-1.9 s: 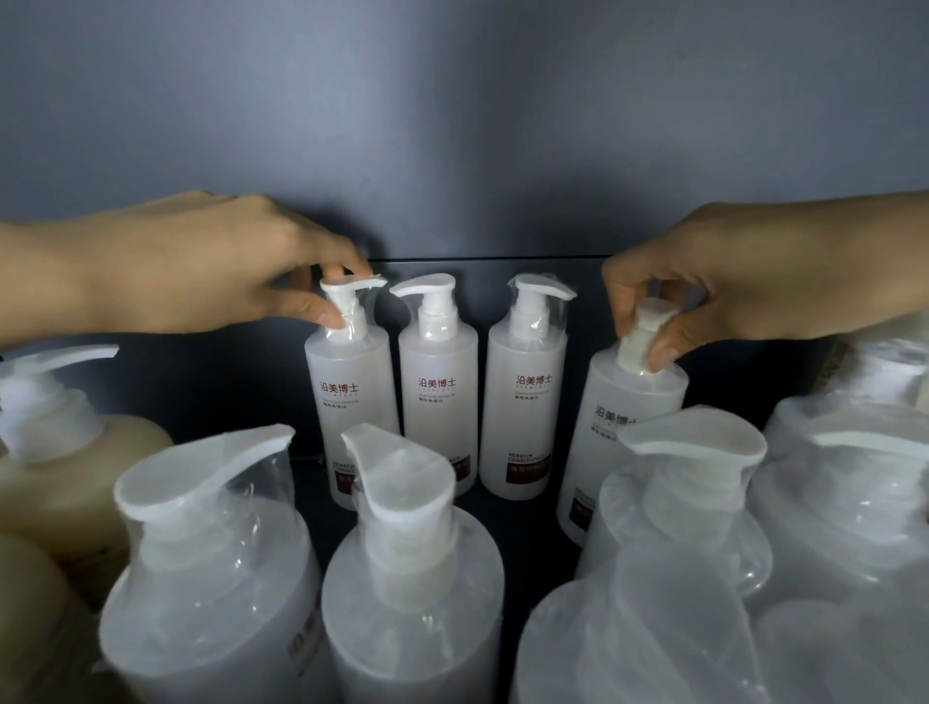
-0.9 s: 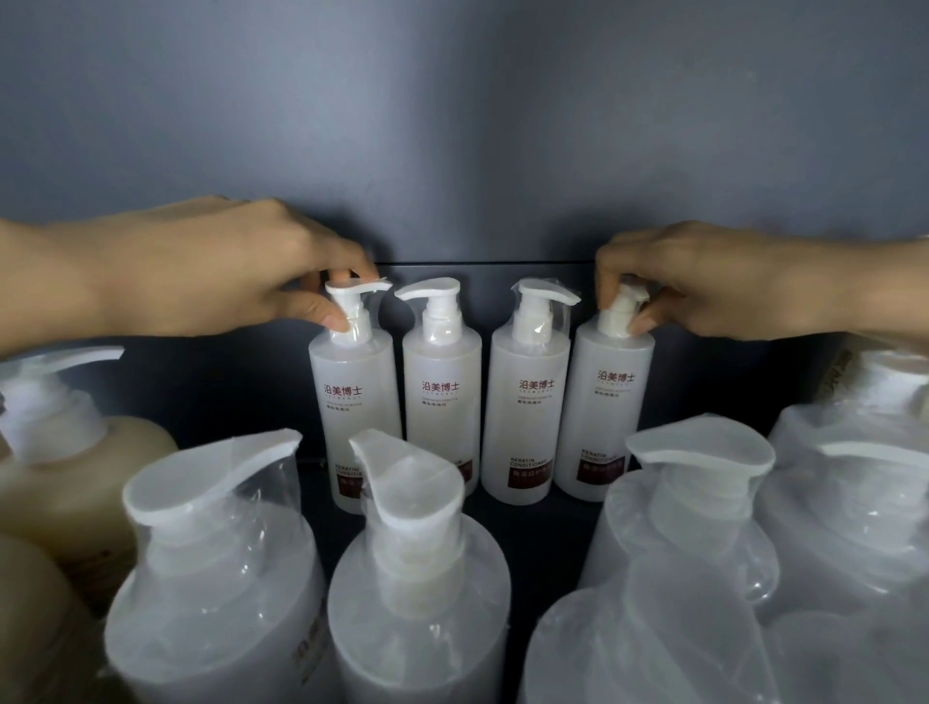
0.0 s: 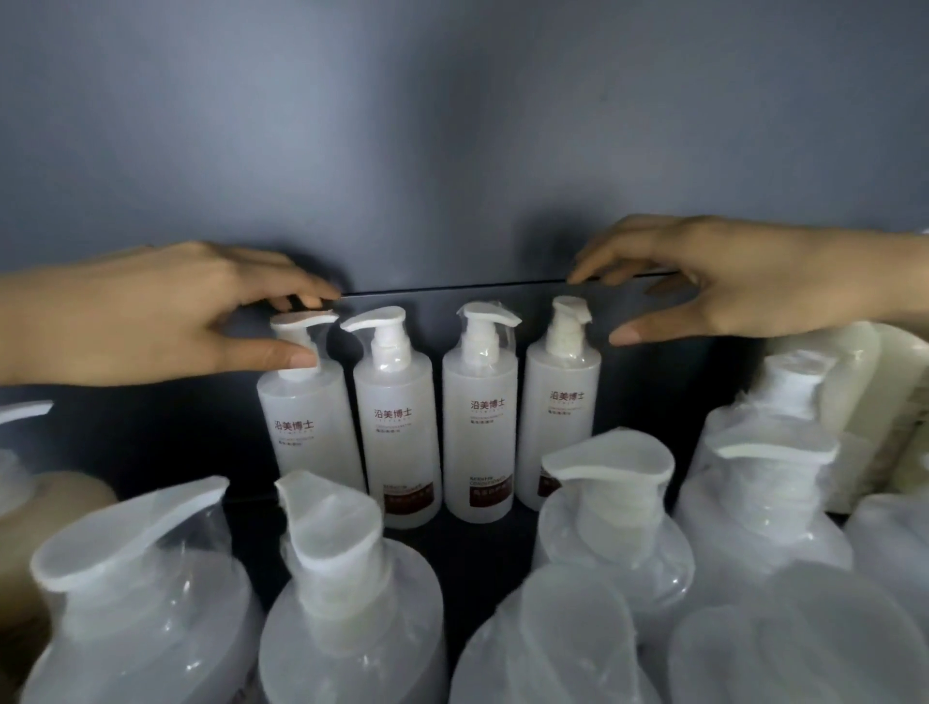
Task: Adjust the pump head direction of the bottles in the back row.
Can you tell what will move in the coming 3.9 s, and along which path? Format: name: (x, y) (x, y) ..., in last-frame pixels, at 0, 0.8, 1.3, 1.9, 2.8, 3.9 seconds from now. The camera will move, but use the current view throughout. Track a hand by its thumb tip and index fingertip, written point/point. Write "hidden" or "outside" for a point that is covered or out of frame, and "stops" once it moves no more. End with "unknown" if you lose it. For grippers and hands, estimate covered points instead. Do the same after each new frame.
white pump bottle: (762, 421) (768, 423) (680, 416) (657, 412) (638, 406) (628, 398)
left hand: (321, 365)/(350, 314) (389, 312)/(419, 313) (394, 321)/(427, 320) (388, 322)/(418, 325) (377, 321)/(410, 320) (298, 381)/(319, 327)
right hand: (610, 342)/(566, 291) (778, 422)/(734, 398) (671, 359)/(670, 342) (651, 340)/(643, 327) (633, 339)/(633, 333) (636, 389)/(613, 297)

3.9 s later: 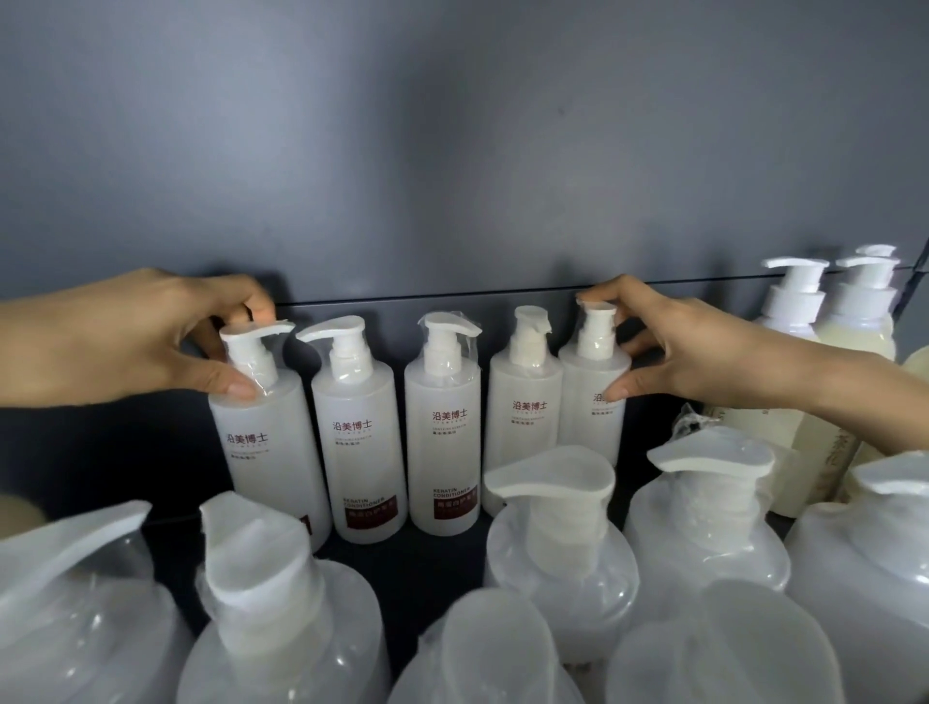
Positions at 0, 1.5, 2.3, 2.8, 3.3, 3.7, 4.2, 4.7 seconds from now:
white pump bottle: (591, 406) (571, 432) stops
white pump bottle: (80, 639) (80, 639) hidden hidden (136, 553) (194, 539) (199, 543) (202, 540)
white pump bottle: (283, 631) (283, 631) hidden hidden (332, 512) (327, 514) (328, 515) (318, 512)
left hand: (243, 393)/(274, 336) (341, 380)/(372, 295) unknown
right hand: (599, 397)/(576, 307) (516, 359)/(472, 307) unknown

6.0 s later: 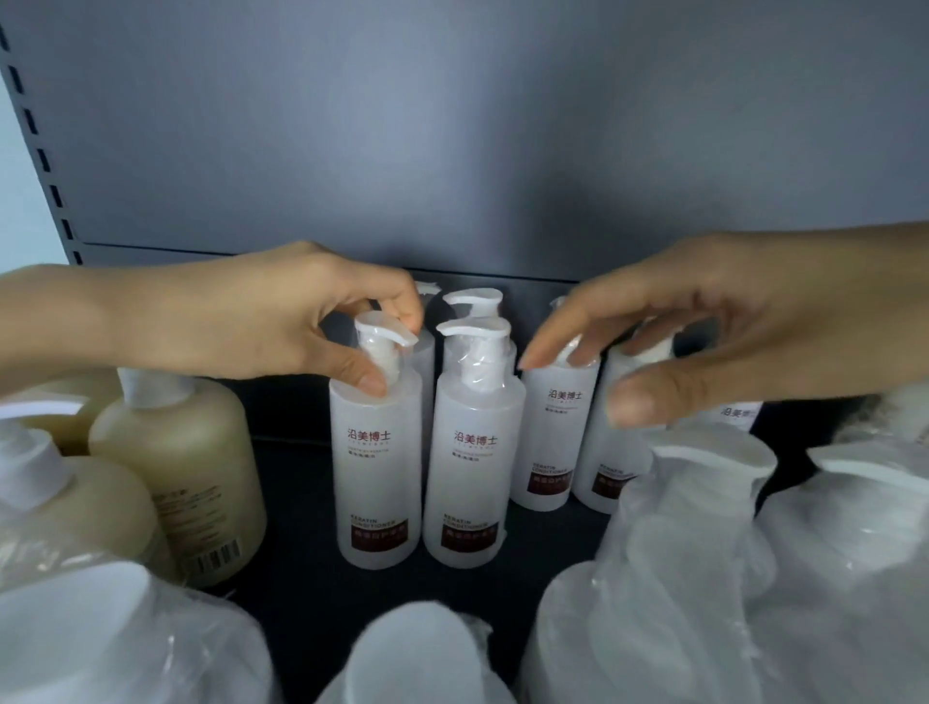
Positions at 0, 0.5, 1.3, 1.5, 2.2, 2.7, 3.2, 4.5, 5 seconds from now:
white pump bottle: (690, 530) (654, 508) (603, 477) (587, 470) (569, 463) (576, 463) (589, 455) stops
white pump bottle: (849, 530) (849, 530) (849, 530) (849, 530) (849, 530) (849, 530) (849, 530) hidden (662, 470)

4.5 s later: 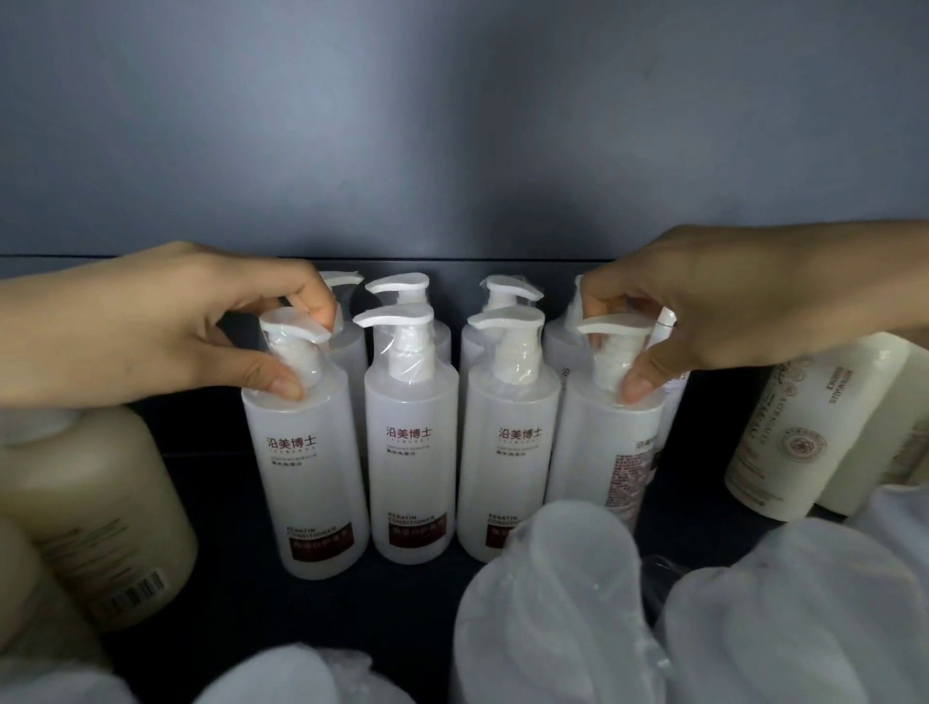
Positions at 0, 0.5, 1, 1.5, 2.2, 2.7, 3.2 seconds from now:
white pump bottle: hidden (599, 441) (624, 460) (611, 450) (631, 445) (631, 440) (605, 438)

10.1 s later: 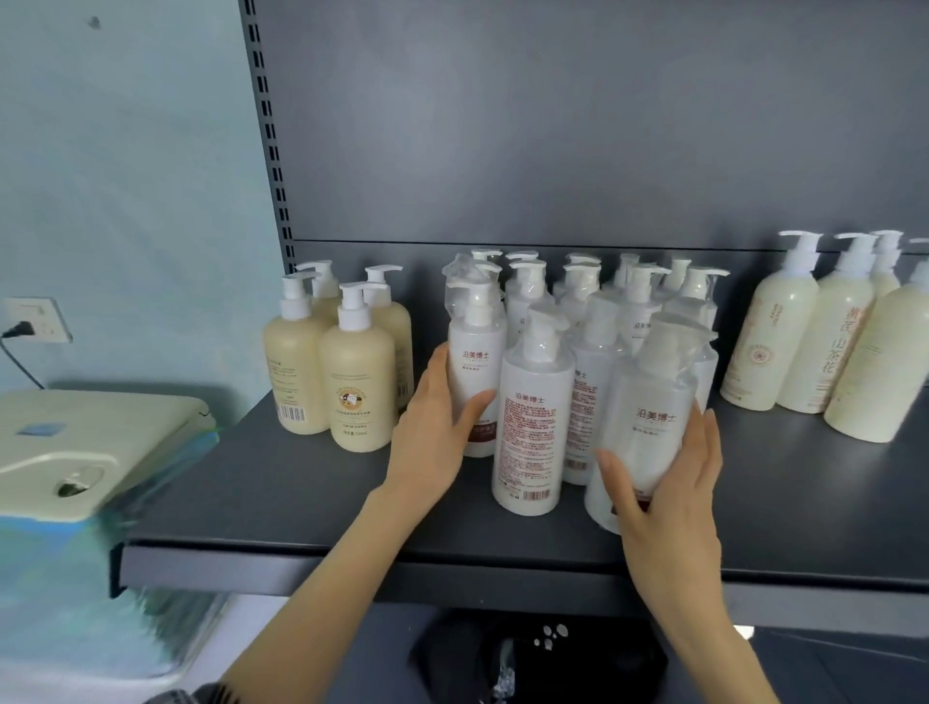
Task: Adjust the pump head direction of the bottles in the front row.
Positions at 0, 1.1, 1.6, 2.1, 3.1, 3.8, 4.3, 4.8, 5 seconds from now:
white pump bottle: (531, 421) (531, 421) (531, 421) (533, 415) (543, 379) (541, 378) (536, 373) (536, 361) (531, 363)
white pump bottle: (588, 395) (588, 395) (588, 395) (588, 395) (614, 353) (624, 368) stops
white pump bottle: (697, 370) hidden (682, 369) (679, 355) stops
white pump bottle: (642, 433) (661, 426) (698, 413) stops
right hand: (603, 459)/(694, 393) (613, 467)/(689, 404) (664, 441)/(762, 386) (496, 448)/(575, 357) (525, 405)/(584, 356) (528, 368)/(561, 300) (522, 385)/(576, 316) (525, 378)/(572, 324) (514, 398)/(564, 337)

